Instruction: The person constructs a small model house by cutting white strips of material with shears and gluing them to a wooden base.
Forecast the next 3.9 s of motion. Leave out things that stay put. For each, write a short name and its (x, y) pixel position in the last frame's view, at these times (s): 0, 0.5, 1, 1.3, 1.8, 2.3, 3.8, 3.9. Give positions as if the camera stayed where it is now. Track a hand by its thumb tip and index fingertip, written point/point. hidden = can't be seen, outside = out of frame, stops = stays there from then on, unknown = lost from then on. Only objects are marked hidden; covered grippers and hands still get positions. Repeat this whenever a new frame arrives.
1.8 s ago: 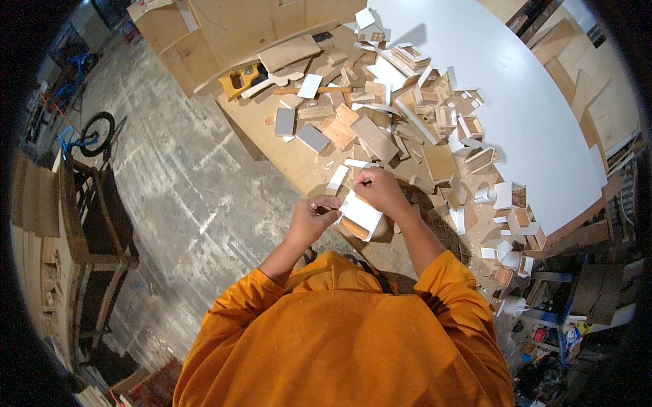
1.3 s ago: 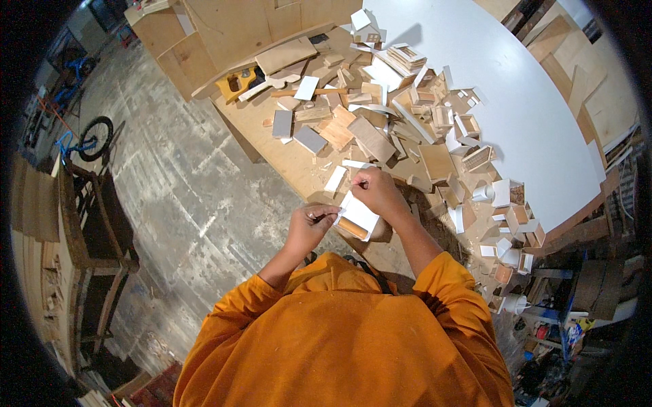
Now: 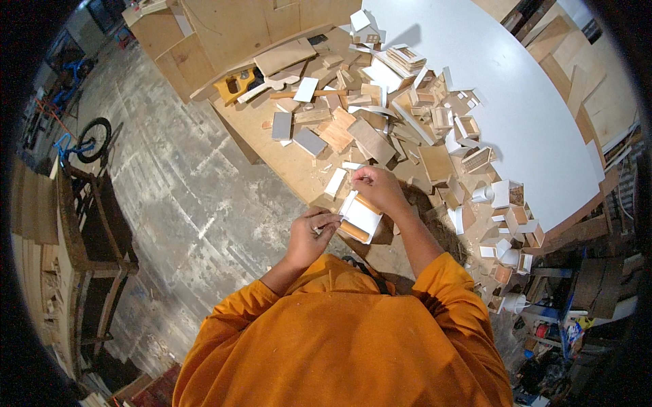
left hand: (334, 224)/(339, 217) (334, 230)/(339, 218) (338, 217)/(340, 206) (338, 221)/(341, 206) (339, 228)/(345, 209) (337, 237)/(343, 213) (339, 214)/(342, 204) (339, 214)/(342, 205)
right hand: (355, 184)/(357, 181) (369, 205)/(369, 197) (365, 205)/(368, 196) (367, 203)/(368, 196) (353, 197)/(355, 189) (350, 198)/(351, 188) (368, 202)/(362, 192) (367, 201)/(361, 191)

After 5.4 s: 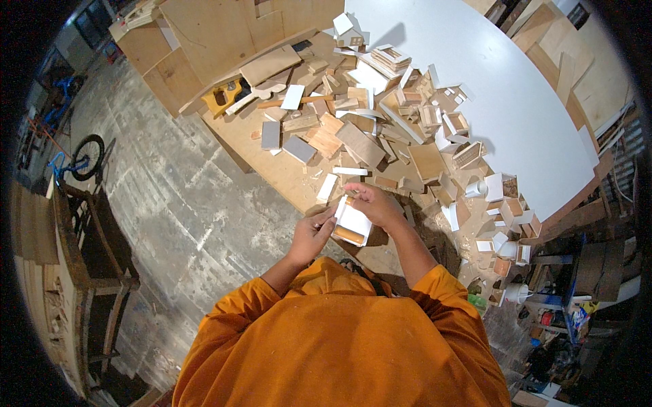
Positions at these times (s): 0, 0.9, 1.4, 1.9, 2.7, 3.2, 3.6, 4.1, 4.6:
right hand: (351, 203)/(345, 190) (354, 200)/(356, 182) (374, 241)/(362, 225) (368, 239)/(346, 229) (357, 234)/(337, 230) (361, 232)/(338, 230) (366, 233)/(337, 225) (362, 213)/(353, 196) (341, 201)/(340, 188)

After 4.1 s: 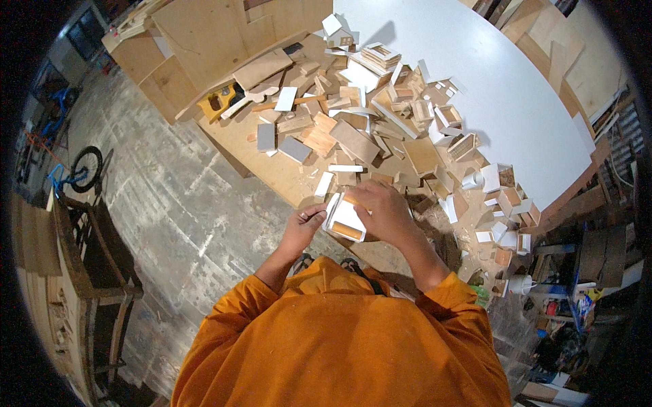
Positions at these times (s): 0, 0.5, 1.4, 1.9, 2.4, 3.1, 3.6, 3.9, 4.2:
left hand: (325, 213)/(331, 206) (327, 214)/(331, 208) (329, 221)/(331, 212) (330, 224)/(333, 211) (329, 225)/(333, 210) (330, 224)/(330, 208) (330, 222)/(333, 211) (332, 231)/(333, 209) (338, 241)/(342, 215)
right hand: (359, 208)/(349, 192) (339, 198)/(337, 186) (338, 198)/(336, 185) (341, 194)/(336, 181) (344, 197)/(337, 181) (366, 191)/(373, 174) (360, 227)/(372, 213) (363, 233)/(373, 214) (366, 235)/(375, 210)

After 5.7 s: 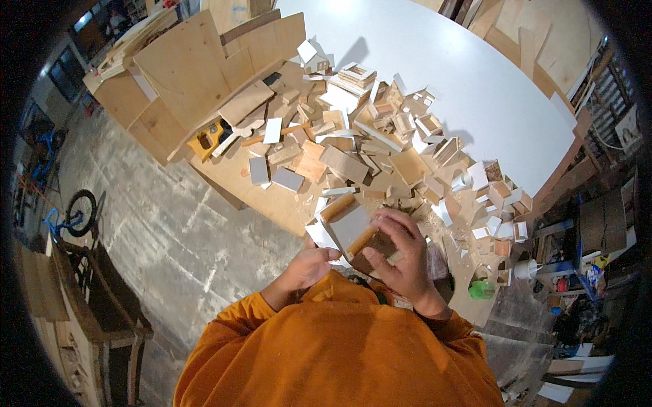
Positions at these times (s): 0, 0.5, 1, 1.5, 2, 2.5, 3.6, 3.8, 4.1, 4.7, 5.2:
small white and wood model house: (341, 232) (329, 210) (325, 210) (325, 211) (330, 219) (334, 230) (352, 255) (356, 266) stops
left hand: (335, 254)/(337, 218) (342, 241)/(329, 202) (339, 242)/(311, 189) (346, 245)/(307, 188) (340, 249)/(314, 192) (328, 243)/(331, 213) (344, 274)/(349, 216) (346, 283)/(358, 235) (346, 279)/(358, 240) (352, 296)/(364, 242) (353, 291)/(362, 252)
right hand: (367, 251)/(376, 220) (350, 253)/(347, 232) (353, 241)/(349, 229) (355, 243)/(352, 236) (365, 245)/(355, 239) (356, 253)/(350, 249) (367, 250)/(368, 227) (360, 262)/(355, 224) (351, 286)/(348, 235) (353, 283)/(353, 245) (364, 258)/(356, 244)

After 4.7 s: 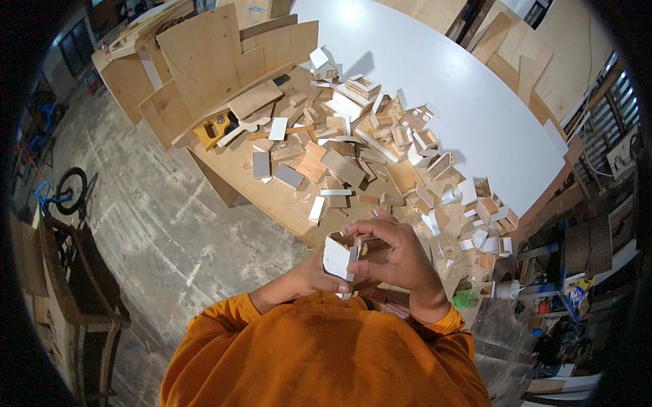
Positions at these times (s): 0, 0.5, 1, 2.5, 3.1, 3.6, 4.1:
small white and wood model house: (350, 261) (350, 261) (348, 257) (346, 248) (345, 251) (340, 247) (334, 230)
left hand: (347, 287)/(359, 239) (347, 283)/(357, 248) (347, 282)/(352, 232) (348, 266)/(353, 240) (346, 267)/(353, 243) (322, 241)/(341, 232) (311, 239)/(322, 211)
right hand: (350, 271)/(352, 235) (362, 248)/(355, 234) (365, 242)/(349, 226) (358, 238)/(361, 228) (354, 241)/(357, 234) (367, 260)/(372, 252) (381, 231)/(392, 203)

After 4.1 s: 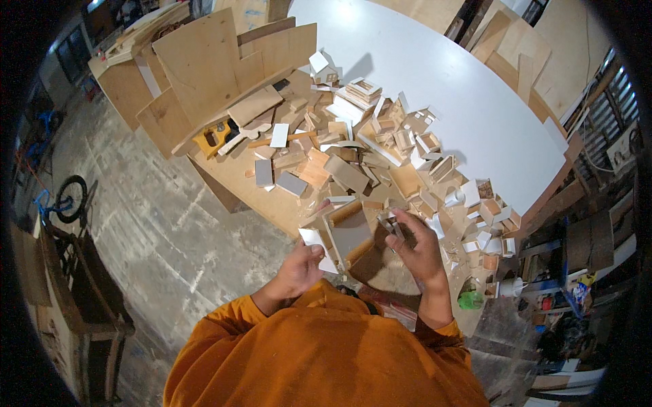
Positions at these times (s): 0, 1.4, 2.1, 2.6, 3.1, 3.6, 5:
small white and wood model house: (340, 239) (341, 236) (341, 235) (351, 244) (348, 254) (341, 279) (352, 276)
left hand: (318, 249)/(328, 219) (328, 250)/(322, 208) (346, 267)/(325, 204) (355, 280)/(332, 208) (351, 276)/(337, 228) (338, 300)/(345, 257) (346, 296)/(344, 239)
right hand: (388, 239)/(398, 211) (368, 245)/(378, 213) (350, 272)/(371, 212) (358, 283)/(377, 215) (358, 279)/(374, 217) (351, 300)/(352, 238) (348, 285)/(359, 229)

